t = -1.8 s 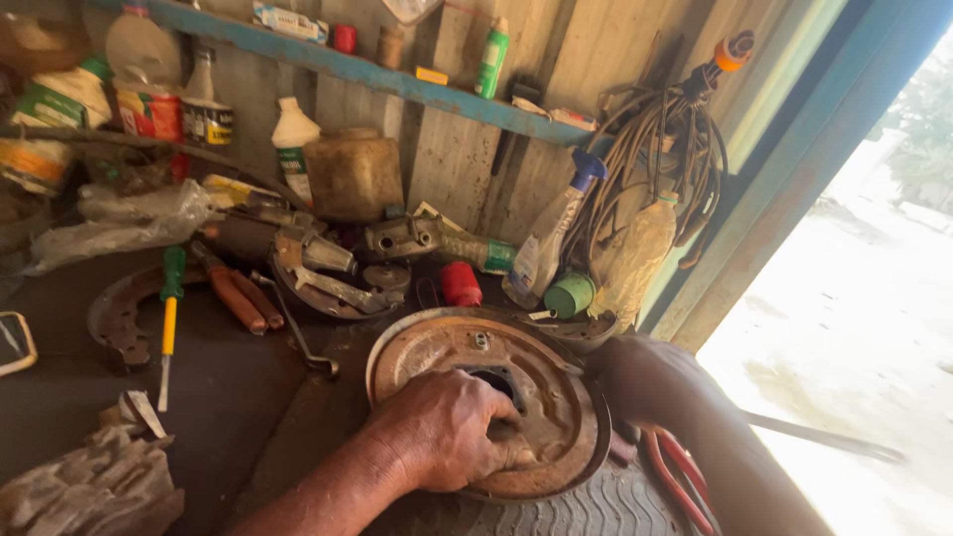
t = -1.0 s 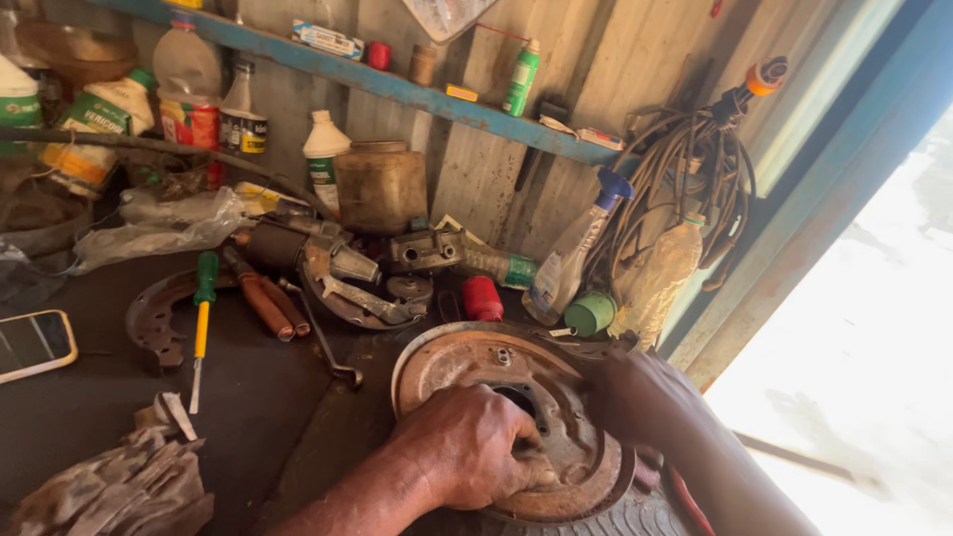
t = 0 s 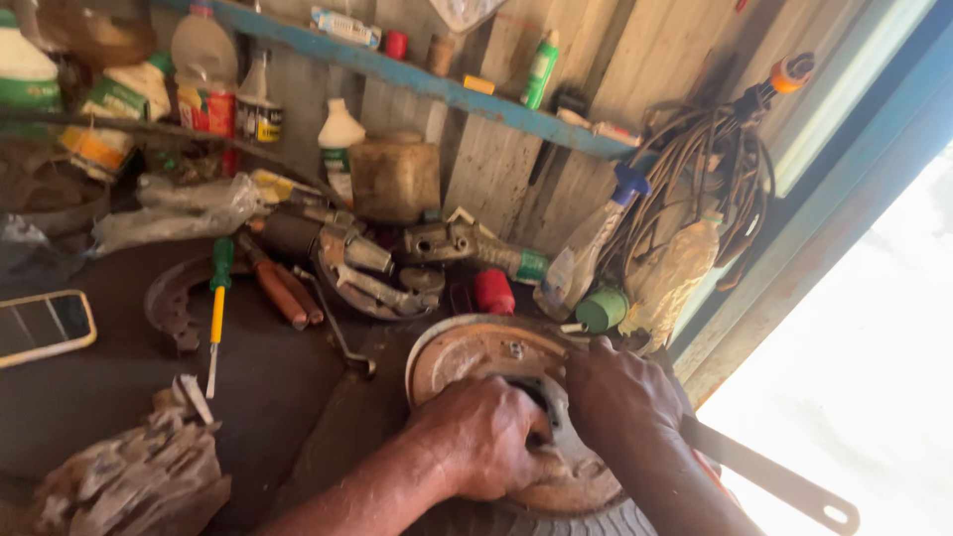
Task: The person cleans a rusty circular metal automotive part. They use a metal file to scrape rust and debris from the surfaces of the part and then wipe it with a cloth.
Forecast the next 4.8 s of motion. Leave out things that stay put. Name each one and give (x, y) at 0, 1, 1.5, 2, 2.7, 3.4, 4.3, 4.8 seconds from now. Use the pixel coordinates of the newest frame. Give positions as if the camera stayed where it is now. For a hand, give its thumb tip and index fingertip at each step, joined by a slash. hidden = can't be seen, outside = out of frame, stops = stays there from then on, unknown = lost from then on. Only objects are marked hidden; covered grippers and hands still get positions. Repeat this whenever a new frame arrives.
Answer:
long flat metal file blade: (704, 439) (693, 437) (704, 435) (716, 423) (709, 426) hidden (708, 324) (723, 360)
right hand: (572, 380)/(582, 379) (557, 378)/(570, 364) (551, 366)/(560, 343) (564, 372)/(565, 345) (549, 372)/(552, 347) (544, 368)/(562, 351) (565, 375)/(580, 380) (585, 399)/(582, 398)

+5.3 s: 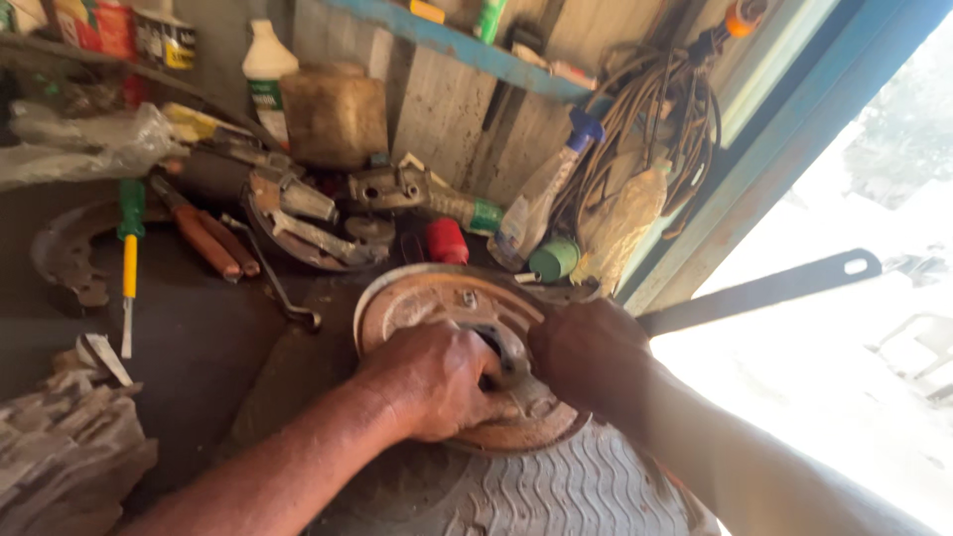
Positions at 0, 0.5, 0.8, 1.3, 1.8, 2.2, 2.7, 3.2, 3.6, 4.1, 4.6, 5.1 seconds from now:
long flat metal file blade: (688, 314) (732, 303) (679, 272) (747, 363) (720, 327) (683, 348) (647, 369) (619, 385) (614, 387) (627, 373) (666, 397) (663, 403)
dirty brown cloth rag: (67, 450) (67, 450) (67, 450) (67, 450) (67, 450) (67, 450) (67, 450) (6, 426) (426, 313) (449, 327) (450, 343) (427, 340)
left hand: (509, 414)/(489, 390) (511, 422)/(491, 391) (511, 421)/(492, 393) (508, 416)/(489, 389) (516, 422)/(497, 394) (514, 425)/(491, 396) (496, 339)/(485, 317) (103, 440)/(82, 374) (505, 269)/(508, 216) (549, 342)/(545, 302) (504, 358)/(512, 330) (559, 405)/(560, 386)
right hand: (547, 357)/(558, 359) (585, 337)/(591, 351) (545, 317)/(540, 322) (568, 385)/(575, 392) (581, 380)/(588, 386) (569, 357)/(574, 330) (559, 344)/(567, 333) (572, 327)/(583, 333) (573, 349)/(575, 345) (577, 342)/(581, 336) (577, 339)/(552, 321) (566, 357)/(556, 315)

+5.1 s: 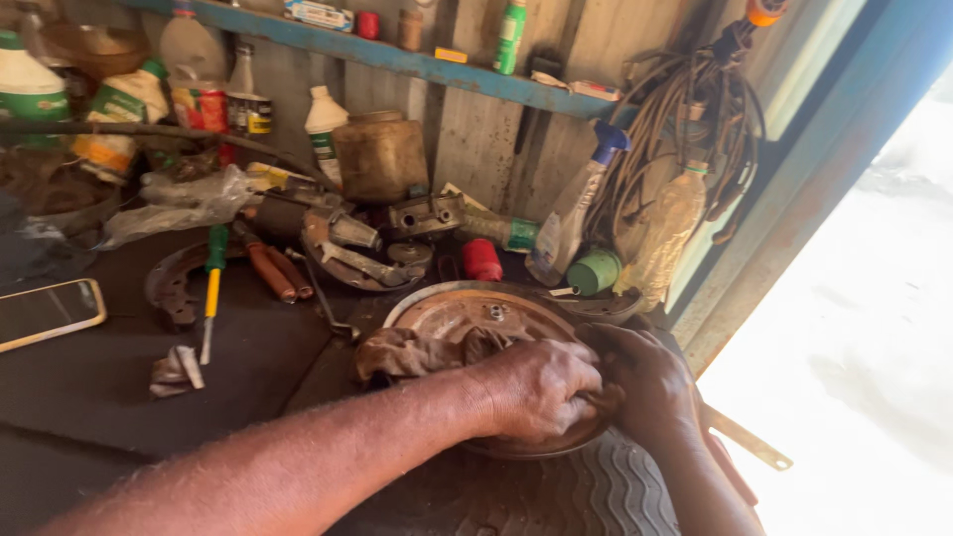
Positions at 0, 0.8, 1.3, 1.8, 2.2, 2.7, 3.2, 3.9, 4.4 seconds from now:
rusty round brake backing plate: (499, 366) (499, 366) (499, 366) (499, 366) (499, 366) (499, 366) (499, 366) (509, 341) (517, 333)
long flat metal file blade: (713, 418) (711, 419) (713, 429) (706, 421) (710, 423) (705, 417) (719, 437) (686, 381) (722, 432)
dirty brown cloth rag: (447, 353) (441, 355) (358, 338) (329, 384) (342, 369) (337, 324) (218, 347) (177, 332) (177, 332)
left hand: (592, 419)/(594, 400) (588, 468)/(603, 476) (419, 300)/(447, 305) (422, 316)/(440, 325) (443, 319)/(463, 319) (488, 310)/(501, 278) (278, 280)/(277, 259) (429, 233)/(428, 238) (373, 337)/(387, 299)
right hand: (602, 372)/(590, 329) (608, 353)/(586, 328) (610, 352)/(583, 327) (612, 359)/(587, 330) (612, 357)/(587, 329) (608, 358)/(586, 331) (598, 349)/(623, 319) (636, 355)/(626, 348) (655, 371)/(650, 353)

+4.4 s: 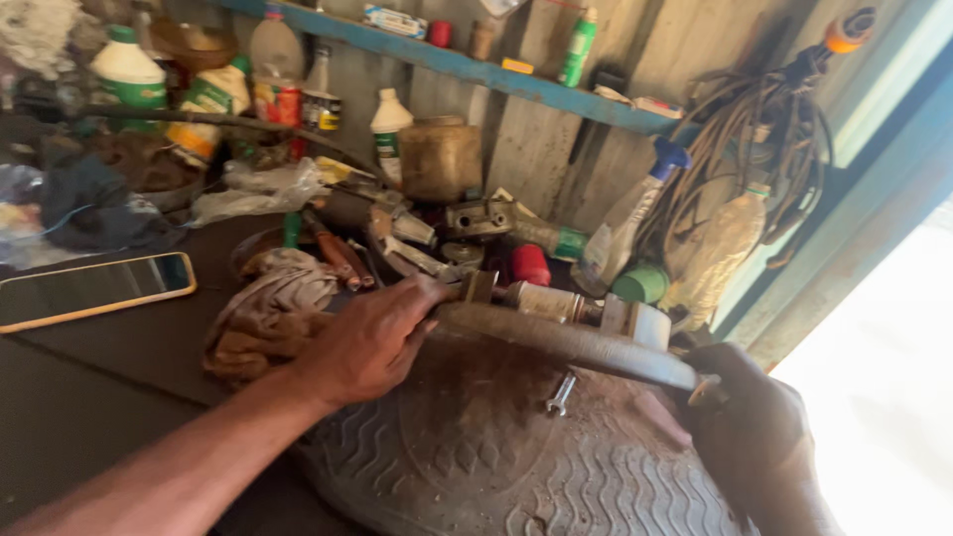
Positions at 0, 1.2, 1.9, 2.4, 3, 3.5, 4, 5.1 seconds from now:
rusty round brake backing plate: (566, 339) (579, 324) (526, 400) (535, 398) (549, 364) (550, 380) (545, 385) (544, 388)
long flat metal file blade: (767, 454) (835, 445) (695, 433) (720, 433) (734, 418) (755, 402) hidden (724, 467)
left hand: (423, 334)/(439, 298) (451, 297)/(464, 266) (438, 313)/(433, 328) (414, 354)/(398, 370) (430, 313)/(444, 323) (445, 316)/(441, 317) (447, 333)/(444, 329) (455, 340)/(452, 332)
right hand: (698, 387)/(693, 369) (692, 375)/(708, 350) (634, 393)/(643, 368) (674, 419)/(686, 432) (689, 391)/(693, 401) (701, 356)/(740, 366) (630, 397)/(622, 354) (548, 424)/(537, 396)

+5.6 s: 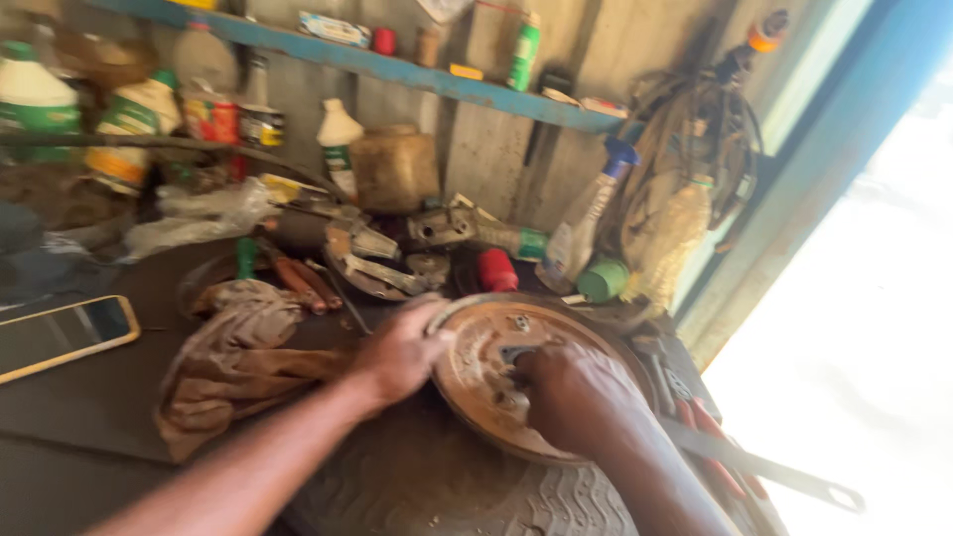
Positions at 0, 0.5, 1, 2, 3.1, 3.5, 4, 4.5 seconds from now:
long flat metal file blade: (697, 442) (681, 429) (672, 421) (674, 412) (725, 426) (769, 467) (745, 446) (736, 443)
left hand: (448, 334)/(454, 313) (467, 328)/(478, 318) (476, 331)/(481, 318) (478, 328)/(479, 314) (472, 329)/(474, 312) stops
right hand: (538, 402)/(518, 384) (520, 395)/(506, 368) (515, 359)/(513, 356) (523, 352)/(519, 347) (573, 366)/(565, 362) (604, 400)/(592, 388) (596, 390)/(585, 376) (591, 381)/(571, 372)

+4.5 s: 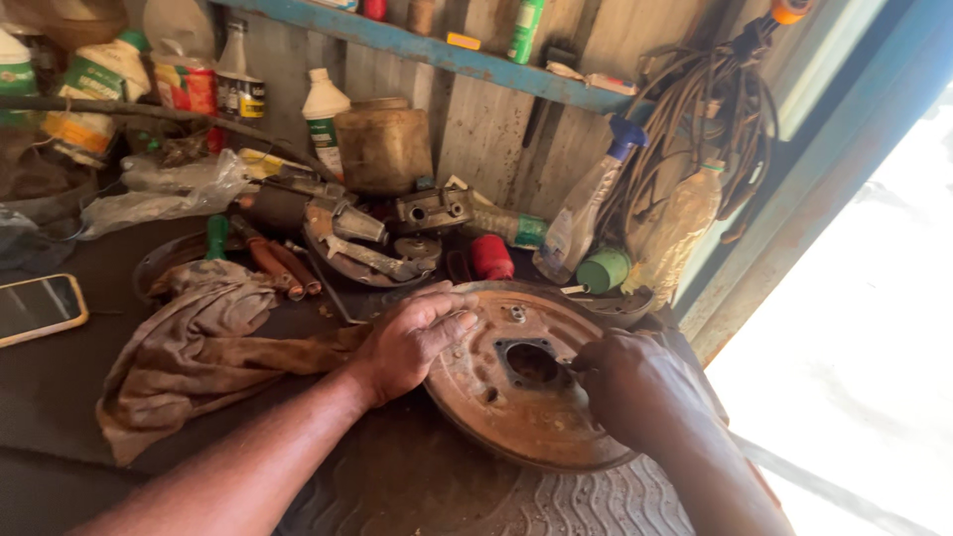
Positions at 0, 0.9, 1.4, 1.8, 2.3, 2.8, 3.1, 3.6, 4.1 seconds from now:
long flat metal file blade: (748, 450) (746, 439) (744, 447) (735, 450) (714, 440) (694, 436) (698, 439) (757, 446) (820, 453)
right hand: (595, 379)/(574, 368) (564, 396)/(562, 399) (534, 408)/(538, 404) (538, 392)/(543, 395) (531, 376)/(523, 359) (530, 371)/(531, 366) (533, 371)/(530, 361) (708, 361)/(697, 354) (611, 397)/(626, 399)

